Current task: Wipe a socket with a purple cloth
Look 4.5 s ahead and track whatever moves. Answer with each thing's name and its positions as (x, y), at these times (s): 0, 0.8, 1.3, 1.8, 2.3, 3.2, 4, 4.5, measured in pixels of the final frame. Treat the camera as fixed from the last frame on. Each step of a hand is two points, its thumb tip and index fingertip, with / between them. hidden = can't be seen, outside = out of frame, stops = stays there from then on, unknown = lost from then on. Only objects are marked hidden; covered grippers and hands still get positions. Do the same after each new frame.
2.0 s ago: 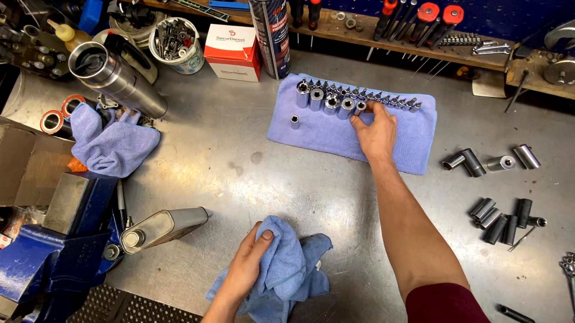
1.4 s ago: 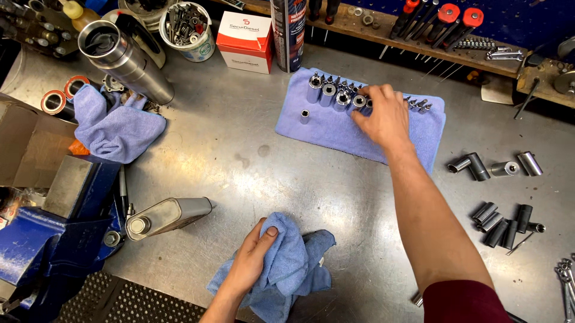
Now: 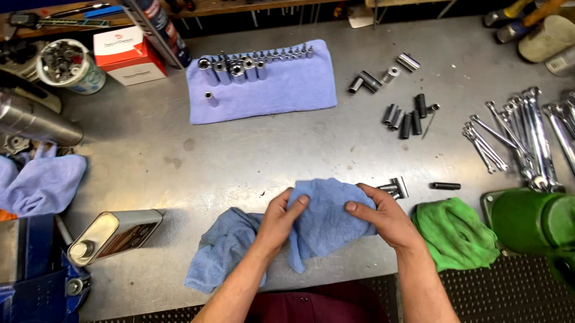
blue-purple microfiber cloth: (328, 218) (316, 228) (313, 221) (318, 214) (318, 214) (312, 221) (303, 216) (306, 233)
chrome deep socket: (390, 114) (390, 114) (390, 114) (392, 114) (295, 196) (299, 197) hidden hidden
left hand: (309, 196)/(311, 197) (304, 193)/(300, 190) (279, 186)/(283, 182) (298, 227)/(300, 215) (323, 250)/(321, 228) (286, 208)/(285, 203) (280, 201)/(291, 193) (291, 200)/(312, 199)
right hand: (339, 203)/(341, 200) (344, 195)/(345, 182) (402, 126)/(403, 105) (396, 118)/(392, 107) (299, 201)/(299, 193) (308, 205)/(308, 194) (324, 196)/(319, 183) (319, 200)/(307, 199)

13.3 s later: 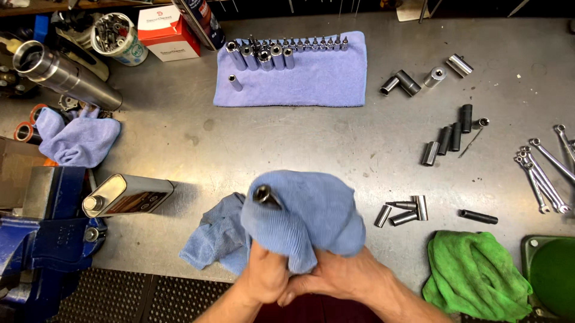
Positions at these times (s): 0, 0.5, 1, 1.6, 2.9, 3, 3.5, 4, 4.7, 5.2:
blue-purple microfiber cloth: hidden (269, 225) (231, 200) (302, 229) (279, 197) (279, 197) (281, 205) (287, 218) (291, 228) (294, 227)
chrome deep socket: (267, 196) (283, 212) (304, 232) (267, 198) (365, 229) (370, 240) (326, 198) (343, 181) (312, 224) (323, 204)
right hand: (281, 305)/(284, 244) (284, 320)/(302, 269) (344, 290)/(318, 262) (365, 283)/(282, 261) (429, 236)/(370, 235) (421, 229)/(365, 244) (346, 219)/(336, 198) (346, 211)/(351, 185) (315, 235)/(316, 227) (326, 211)/(331, 209)

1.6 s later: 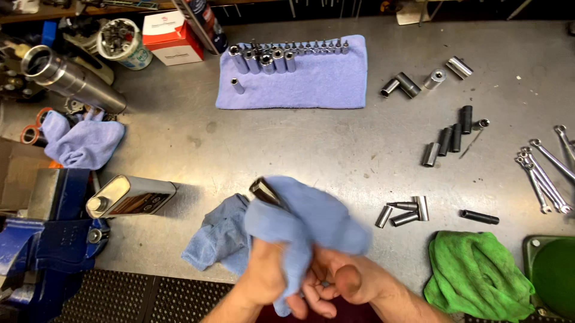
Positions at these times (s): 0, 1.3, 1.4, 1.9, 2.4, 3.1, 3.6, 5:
blue-purple microfiber cloth: (301, 224) (277, 192) (277, 192) (281, 201) (287, 215) (290, 224) (293, 223) (305, 226)
chrome deep socket: (267, 194) (363, 223) (367, 234) (326, 194) (342, 178) (312, 220) (322, 200) hidden
left hand: (290, 236)/(303, 253) (293, 232)/(298, 216) (302, 240)/(307, 221) (267, 198)/(261, 217) (248, 221)/(283, 217) (278, 223)/(292, 211) (283, 228)/(289, 210) (310, 258)/(301, 259)
right hand: (361, 275)/(281, 255) (426, 230)/(367, 228) (418, 223)/(362, 237) (345, 215)/(335, 194) (345, 207)/(350, 182) (315, 231)/(315, 223) (325, 208)/(330, 205) (331, 267)/(316, 251)

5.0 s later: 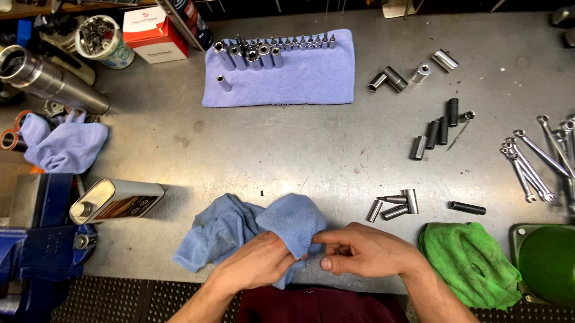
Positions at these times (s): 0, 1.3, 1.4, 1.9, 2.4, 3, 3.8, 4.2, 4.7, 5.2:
blue-purple microfiber cloth: (293, 226) (305, 239) (303, 244) (297, 240) (259, 207) (268, 208) (266, 183) (257, 183) (234, 203) (233, 210)
chrome deep socket: hidden hidden hidden hidden hidden (261, 223) (265, 224) (262, 226) (236, 237) (226, 231)
left hand: (300, 257)/(291, 259) (307, 245)/(313, 253) (280, 230)/(282, 249) (267, 223)/(265, 242) (251, 208)/(246, 202) (201, 193)/(242, 167) (203, 198)/(250, 162) (198, 202)/(252, 165) (180, 229)/(240, 188) (199, 191)/(244, 182)
right hand: (320, 265)/(306, 250) (348, 269)/(329, 245) (395, 238)/(362, 214) (335, 211)/(322, 202) (341, 209)/(332, 192) (336, 224)/(336, 210) (299, 249)/(303, 234) (272, 261)/(292, 218) (252, 255)/(258, 227) (239, 246)/(242, 236)

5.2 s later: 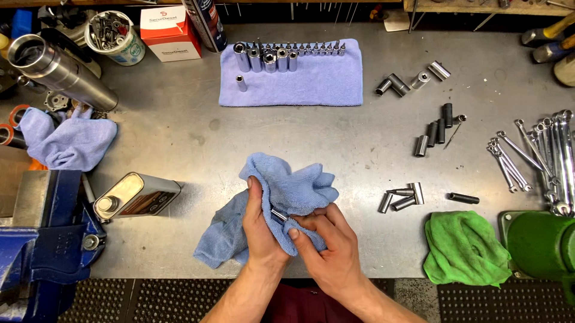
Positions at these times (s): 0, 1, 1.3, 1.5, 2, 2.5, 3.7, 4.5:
blue-purple microfiber cloth: (287, 196) (299, 185) (284, 175) (283, 175) (269, 167) (296, 171) (284, 166) (284, 166)
chrome deep socket: (279, 215) (284, 209) (272, 201) (268, 206) (274, 205) (290, 180) (333, 175) (325, 87)
left hand: (250, 179)/(293, 171) (265, 178)/(282, 183) (235, 164)/(275, 148) (215, 170)/(269, 149) (219, 177)/(261, 151) (294, 199)/(295, 197) (310, 207)/(300, 149) (270, 160)/(269, 135)
right hand: (294, 229)/(294, 220) (291, 218)/(297, 226) (302, 234)/(311, 218) (303, 233)/(313, 218) (285, 225)/(296, 210) (302, 211)/(308, 199) (339, 194)/(321, 197) (330, 97)/(337, 100)

